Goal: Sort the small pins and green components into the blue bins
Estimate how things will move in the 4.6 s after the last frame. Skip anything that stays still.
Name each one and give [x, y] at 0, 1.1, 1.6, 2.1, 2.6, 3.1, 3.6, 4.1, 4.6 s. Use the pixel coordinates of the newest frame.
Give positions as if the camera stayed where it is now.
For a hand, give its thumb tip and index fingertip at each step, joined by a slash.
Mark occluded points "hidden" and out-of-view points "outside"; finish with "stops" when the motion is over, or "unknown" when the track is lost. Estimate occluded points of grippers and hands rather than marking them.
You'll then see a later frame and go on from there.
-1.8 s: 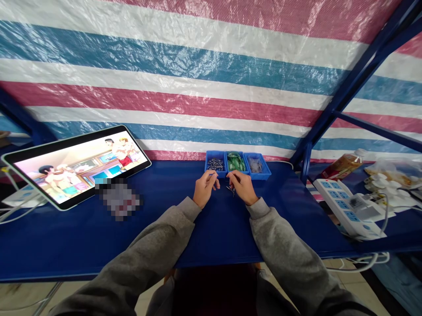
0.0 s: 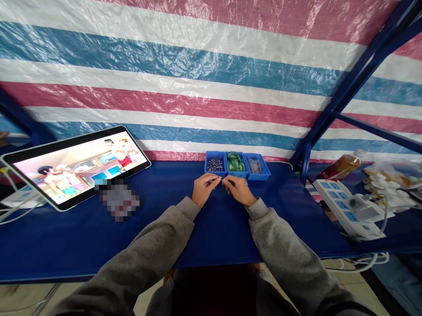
small metal pin: [222, 179] [219, 163] hidden hidden hidden hidden hidden hidden hidden
small metal pin: hidden hidden hidden [227, 183] [228, 173] [240, 168] [223, 180] stops
left hand: [221, 180]/[221, 180] [220, 163]/[219, 164] [224, 181]/[217, 190] [220, 184]/[219, 189] [220, 181]/[214, 191] [218, 179]/[215, 187] [221, 183]/[220, 183] [218, 180]/[218, 182] [217, 178]/[216, 184]
right hand: [222, 180]/[224, 187] [229, 175]/[227, 178] [228, 189]/[229, 190] [228, 184]/[228, 186] [229, 176]/[226, 174] [240, 169]/[242, 170] [225, 178]/[228, 179] [225, 177]/[228, 179] [224, 180]/[225, 180]

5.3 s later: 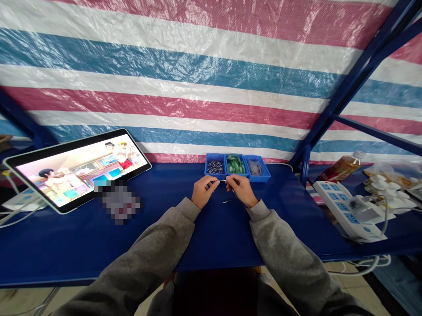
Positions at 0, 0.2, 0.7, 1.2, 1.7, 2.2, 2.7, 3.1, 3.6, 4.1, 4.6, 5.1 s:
small metal pin: [226, 202] [226, 202] [226, 202] [226, 202] [226, 202] [226, 202] [226, 202] [226, 198] [223, 186] [222, 184] [223, 179] [223, 178]
left hand: [219, 182]/[218, 185] [219, 181]/[218, 187] [217, 179]/[217, 187] [220, 182]/[221, 179] [218, 181]/[221, 180] [220, 182]/[219, 181] [213, 156]/[212, 152] [219, 181]/[222, 181] [221, 186]/[223, 188] [221, 184]/[221, 187] [218, 180]/[217, 185] [218, 181]/[218, 182]
right hand: [226, 178]/[226, 184] [226, 179]/[226, 179] [223, 182]/[224, 183] [224, 180]/[225, 184] [230, 175]/[228, 179] [221, 184]/[222, 187] [223, 192]/[226, 193] [225, 200]/[226, 199] [223, 189]/[224, 190] [222, 185]/[223, 185] [226, 180]/[225, 182] [228, 177]/[228, 183]

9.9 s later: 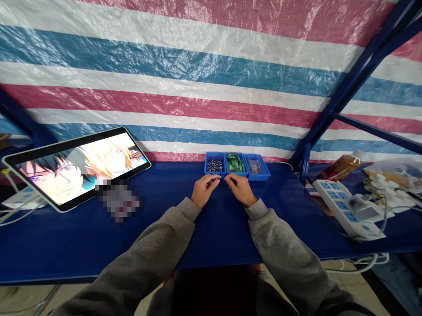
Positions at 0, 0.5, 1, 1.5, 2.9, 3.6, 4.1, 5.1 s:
small metal pin: [220, 177] [219, 178] [218, 183] [220, 180] [217, 155] hidden hidden hidden
small clear bag with green components: hidden hidden hidden hidden hidden [238, 181] [239, 180] [222, 183]
left hand: [219, 181]/[221, 179] [220, 181]/[220, 179] [217, 179]/[220, 181] [218, 179]/[218, 179] [215, 156]/[214, 162] [220, 183]/[212, 194] [218, 184]/[217, 190] [220, 184]/[217, 189]
right hand: [226, 178]/[224, 183] [226, 178]/[225, 184] [226, 178]/[225, 184] [223, 180]/[222, 182] [229, 175]/[228, 179] [238, 183]/[241, 181] [235, 184]/[246, 184] [223, 183]/[224, 184]

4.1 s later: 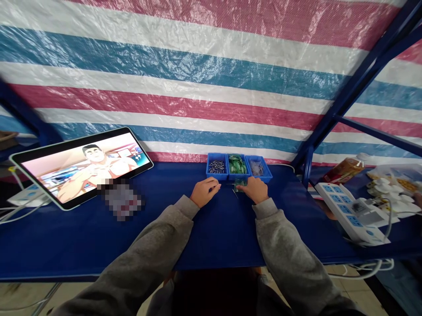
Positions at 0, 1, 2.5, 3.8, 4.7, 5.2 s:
small clear bag with green components: [241, 182] [223, 184] [223, 184] [222, 182] [222, 185] [222, 187]
left hand: [220, 185]/[219, 191] [222, 185]/[219, 190] [222, 185]/[218, 192] [220, 180]/[220, 182] [223, 186]/[221, 187] [222, 185]/[220, 183]
right hand: [237, 186]/[247, 186] [225, 184]/[225, 186] [228, 180]/[227, 184] [228, 180]/[226, 182] [224, 183]/[225, 188] [222, 185]/[228, 191]

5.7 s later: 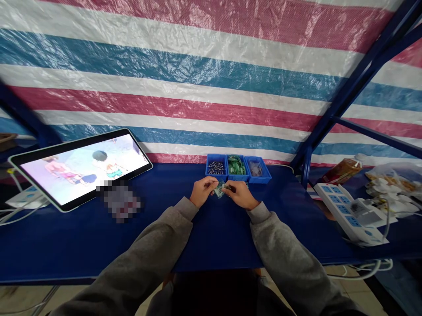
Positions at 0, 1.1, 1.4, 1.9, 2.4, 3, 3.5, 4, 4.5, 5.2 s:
small clear bag with green components: [220, 189] [223, 185] [222, 187] [223, 181] [223, 182] [222, 187] [226, 178] [248, 164] [249, 167] [254, 166]
left hand: [219, 183]/[217, 185] [218, 182]/[219, 184] [218, 182]/[220, 183] [218, 182]/[220, 184] [218, 183]/[220, 183] [218, 182]/[221, 183] [218, 182]/[220, 181] [218, 181]/[212, 194] stops
right hand: [220, 189]/[229, 195] [225, 183]/[229, 189] [223, 186]/[229, 192] [227, 180]/[228, 186] [226, 182]/[228, 188] [223, 184]/[225, 190] [229, 178]/[228, 181] [250, 168]/[246, 170] [248, 169]/[247, 166] [247, 172]/[242, 168]

